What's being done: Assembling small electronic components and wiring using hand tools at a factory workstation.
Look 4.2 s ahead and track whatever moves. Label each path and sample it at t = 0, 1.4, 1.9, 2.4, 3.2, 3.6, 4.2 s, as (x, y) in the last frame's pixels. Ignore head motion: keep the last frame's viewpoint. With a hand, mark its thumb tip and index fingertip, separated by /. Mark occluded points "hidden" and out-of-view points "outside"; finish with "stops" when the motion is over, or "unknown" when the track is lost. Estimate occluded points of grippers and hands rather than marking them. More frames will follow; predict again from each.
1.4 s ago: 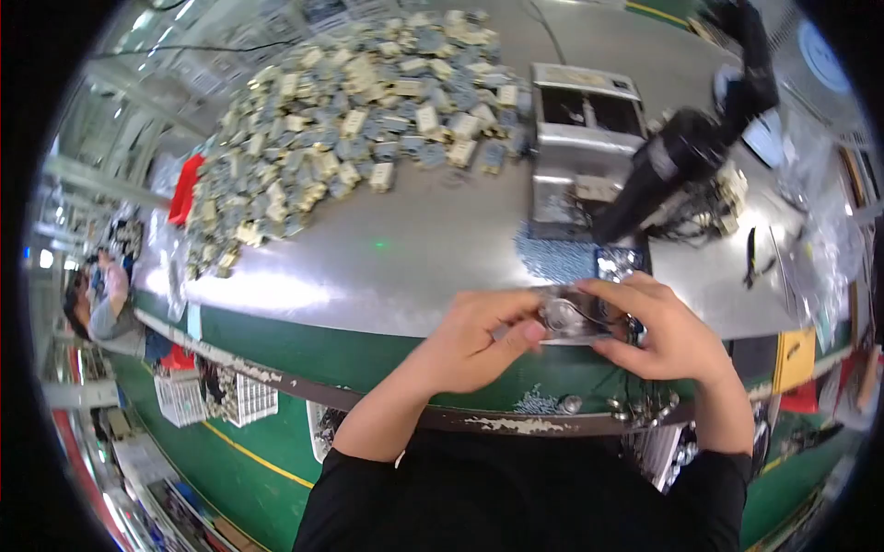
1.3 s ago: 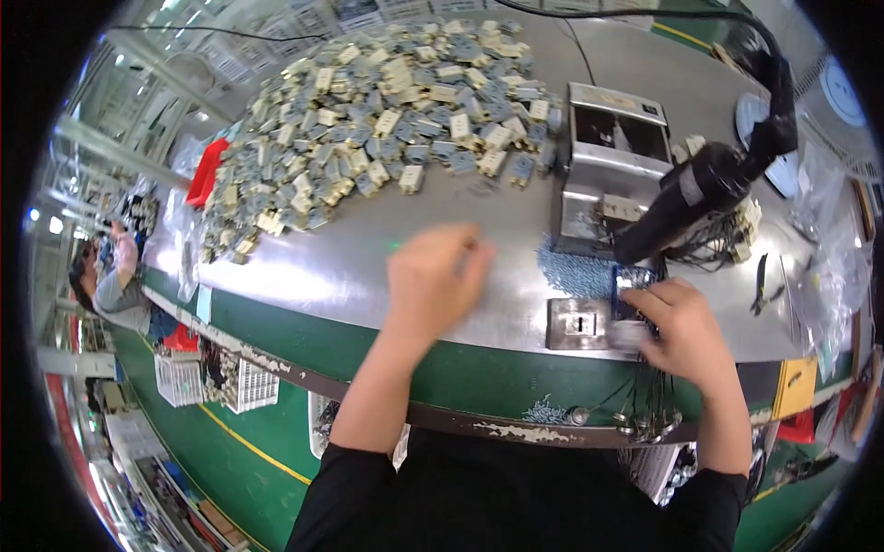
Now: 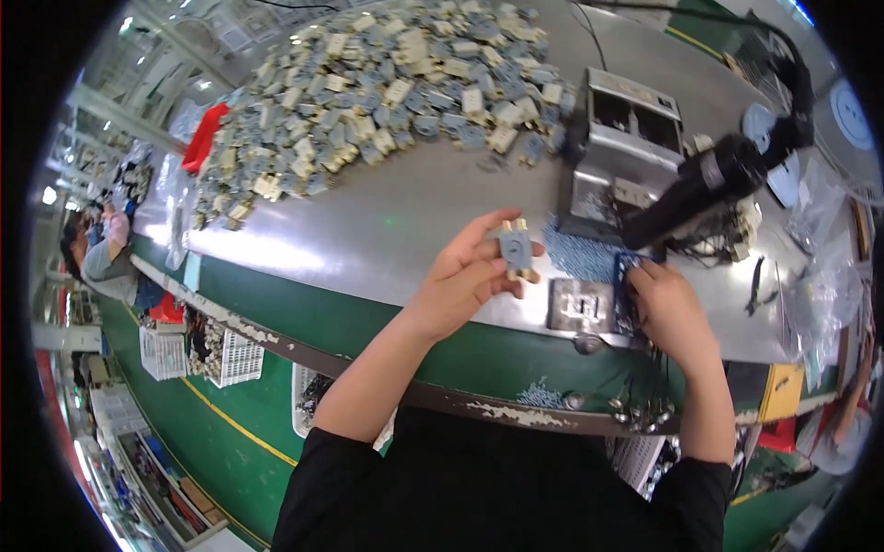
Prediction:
grey and cream thermostat housing: (515, 250) (583, 302) stops
round metal capsule with black lead: (587, 344) (719, 315) (661, 345) (673, 351) (647, 274) (607, 295) (584, 299)
left hand: (505, 258)/(516, 210) (578, 321)/(589, 310) (512, 370)/(525, 365) (536, 343)/(546, 333) (581, 312)/(588, 296) (579, 317)/(586, 297) (582, 319)/(591, 285)
right hand: (649, 307)/(639, 288) (653, 297)/(662, 295) (647, 339)/(633, 328) (665, 365)/(647, 359) (662, 299)/(643, 295) (635, 312)/(629, 299) (617, 311)/(610, 300)

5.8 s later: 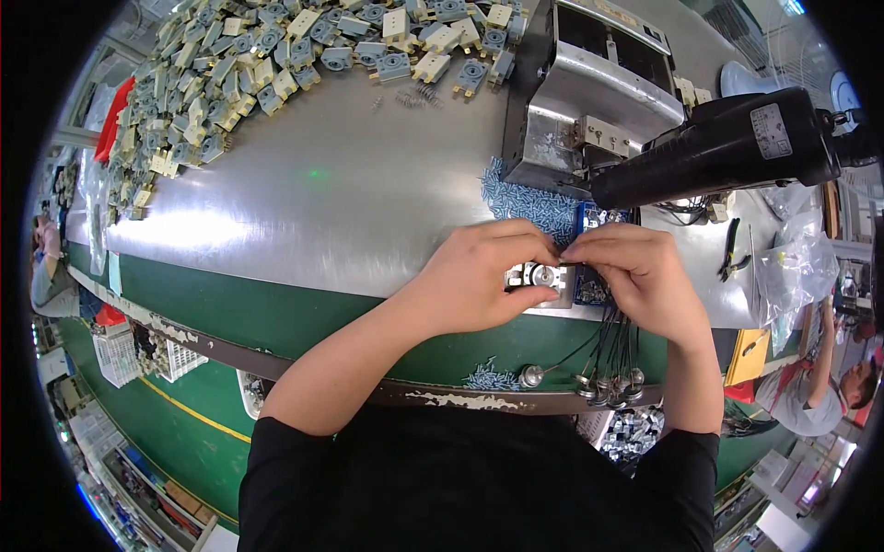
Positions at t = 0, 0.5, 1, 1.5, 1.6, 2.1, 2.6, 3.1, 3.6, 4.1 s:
black electric screwdriver: (725, 145) (725, 145) (725, 145) (740, 105) (759, 102) (752, 101) (755, 119) (728, 260) (715, 291) (706, 288)
right hand: (594, 256)/(578, 244) (574, 269)/(569, 241) (628, 274)/(662, 245) (816, 164)/(681, 42) (835, 157)/(715, 30) (832, 154)/(719, 30) (832, 187)/(703, 44) (796, 348)/(690, 122) (758, 402)/(689, 212) (768, 399)/(700, 176)

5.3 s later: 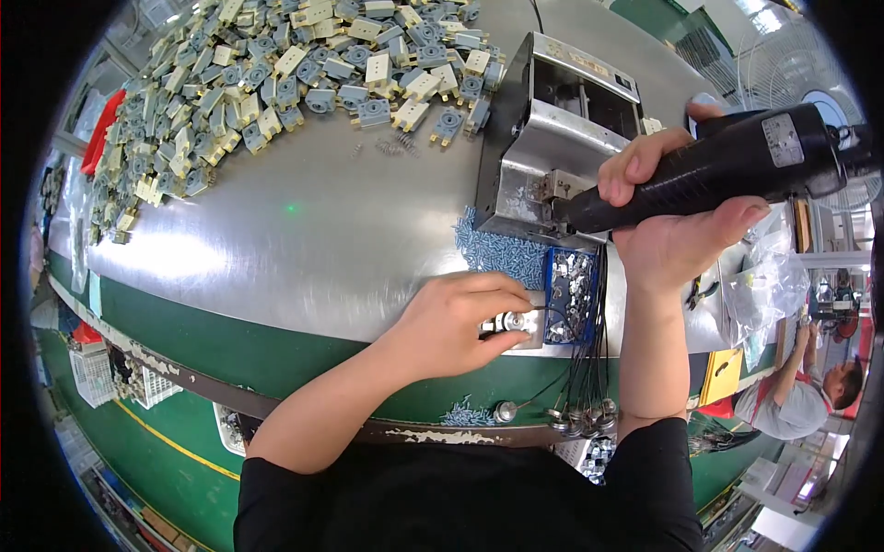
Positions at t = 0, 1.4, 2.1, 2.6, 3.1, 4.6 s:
black electric screwdriver: (711, 168) (643, 330) (666, 211) (674, 178) stops
grey and cream thermostat housing: (506, 324) (508, 322) (509, 344) (491, 339) (494, 312) hidden
round metal capsule with black lead: (510, 322) (511, 318) (518, 339) (508, 334) (505, 306) hidden
left hand: (520, 337)/(523, 311) (512, 336)/(525, 305) (517, 350)/(525, 329) (506, 339)/(514, 318) (495, 310)/(495, 282) (539, 389)/(540, 374)
right hand: (787, 225)/(673, 91) (676, 442)/(596, 258) (680, 267)/(648, 144) (542, 352)/(527, 316) (521, 331)/(533, 306) (601, 311)/(611, 314)

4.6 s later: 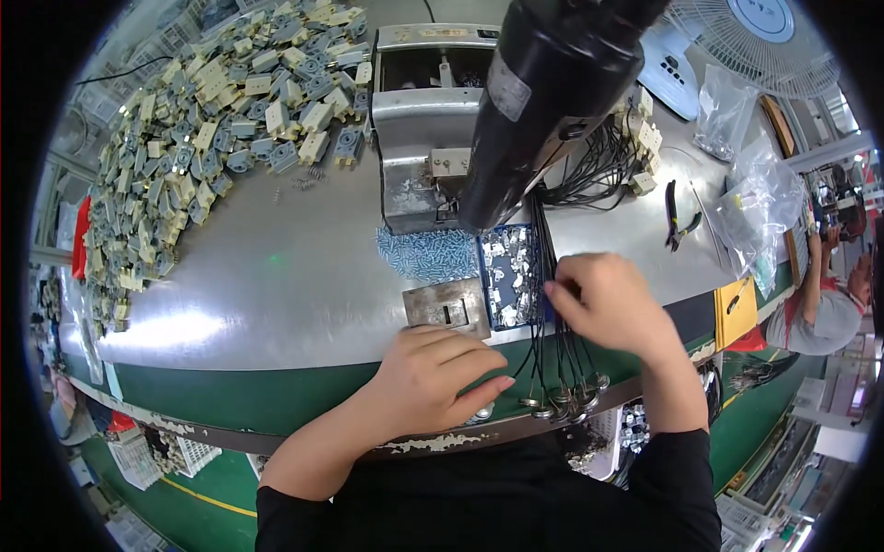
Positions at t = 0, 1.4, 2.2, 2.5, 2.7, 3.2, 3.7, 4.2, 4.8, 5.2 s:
round metal capsule with black lead: hidden (413, 340) (399, 304) (422, 310) (435, 320) (437, 343) (424, 351) (434, 330) (403, 289) (438, 341)
left hand: (502, 381)/(496, 365) (400, 334)/(424, 322) (411, 315)/(406, 280) (416, 313)/(435, 283) (423, 324)/(450, 293) (441, 373)/(455, 326) (450, 385)/(417, 351) (442, 337)/(428, 319) (402, 295)/(400, 278) (411, 318)/(448, 338)
right hand: (558, 283)/(574, 283) (448, 331)/(448, 311) (450, 314)/(440, 300) (454, 308)/(448, 294) (459, 313)/(455, 301) (463, 335)/(465, 323) (449, 345)/(453, 333) (455, 316)/(456, 314) (454, 325)/(428, 285) (478, 333)/(474, 320)

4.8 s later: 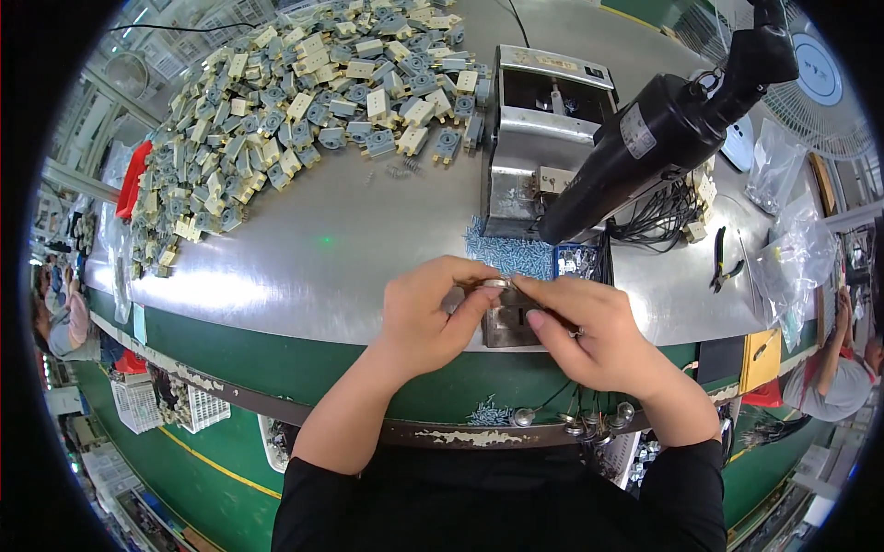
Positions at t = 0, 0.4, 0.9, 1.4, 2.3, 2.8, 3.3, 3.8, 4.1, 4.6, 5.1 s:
round metal capsule with black lead: (495, 284) (518, 336) (517, 327) (516, 301) (546, 318) (609, 281) (614, 307) (631, 312) (639, 316) (624, 312) (578, 321)
grey and cream thermostat housing: hidden hidden hidden hidden (278, 200) (436, 308) (523, 319) (509, 318) (529, 314) stops
left hand: (490, 291)/(492, 275) (500, 311)/(526, 335) (511, 327)/(522, 316) (519, 307)/(518, 288) (300, 213)/(279, 193) (422, 324)/(397, 292) (512, 325)/(527, 306) (507, 333)/(515, 307) (524, 332)/(525, 318) (431, 228)/(433, 202) (409, 193)/(407, 176)
right hand: (536, 323)/(521, 285) (554, 334)/(552, 322) (562, 321)/(536, 310) (558, 313)/(528, 284) (588, 309)/(585, 294) (610, 288)/(605, 276) (617, 309)/(596, 284) (612, 295)/(603, 282) (612, 295)/(604, 285) (614, 303)/(603, 291) (602, 329)/(595, 318)

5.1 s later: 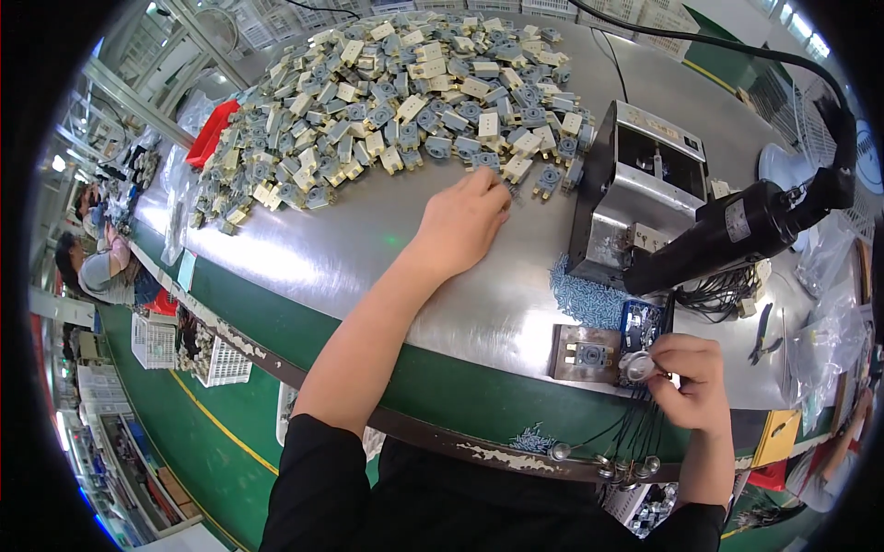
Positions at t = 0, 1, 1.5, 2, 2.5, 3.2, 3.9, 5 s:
round metal capsule with black lead: (637, 366) (574, 296) (569, 281) (567, 291) (561, 286) (570, 304) (564, 293) (568, 304)
small coil springs: (503, 192) (539, 314) (538, 315) (537, 316) (521, 306) (530, 305) (538, 304) hidden
left hand: (505, 217)/(506, 201) (549, 320)/(547, 307) (539, 329)/(541, 335) (549, 326)/(540, 306) (538, 312)/(528, 291) (551, 322)/(545, 311) (540, 315)/(530, 292) (547, 326)/(541, 311)
right hand: (656, 377)/(653, 366) (578, 317)/(588, 314) (569, 304)/(586, 317) (568, 318)/(580, 317) (569, 311)/(580, 310) (569, 334)/(574, 319) (571, 314)/(576, 303) (565, 329)/(571, 312)

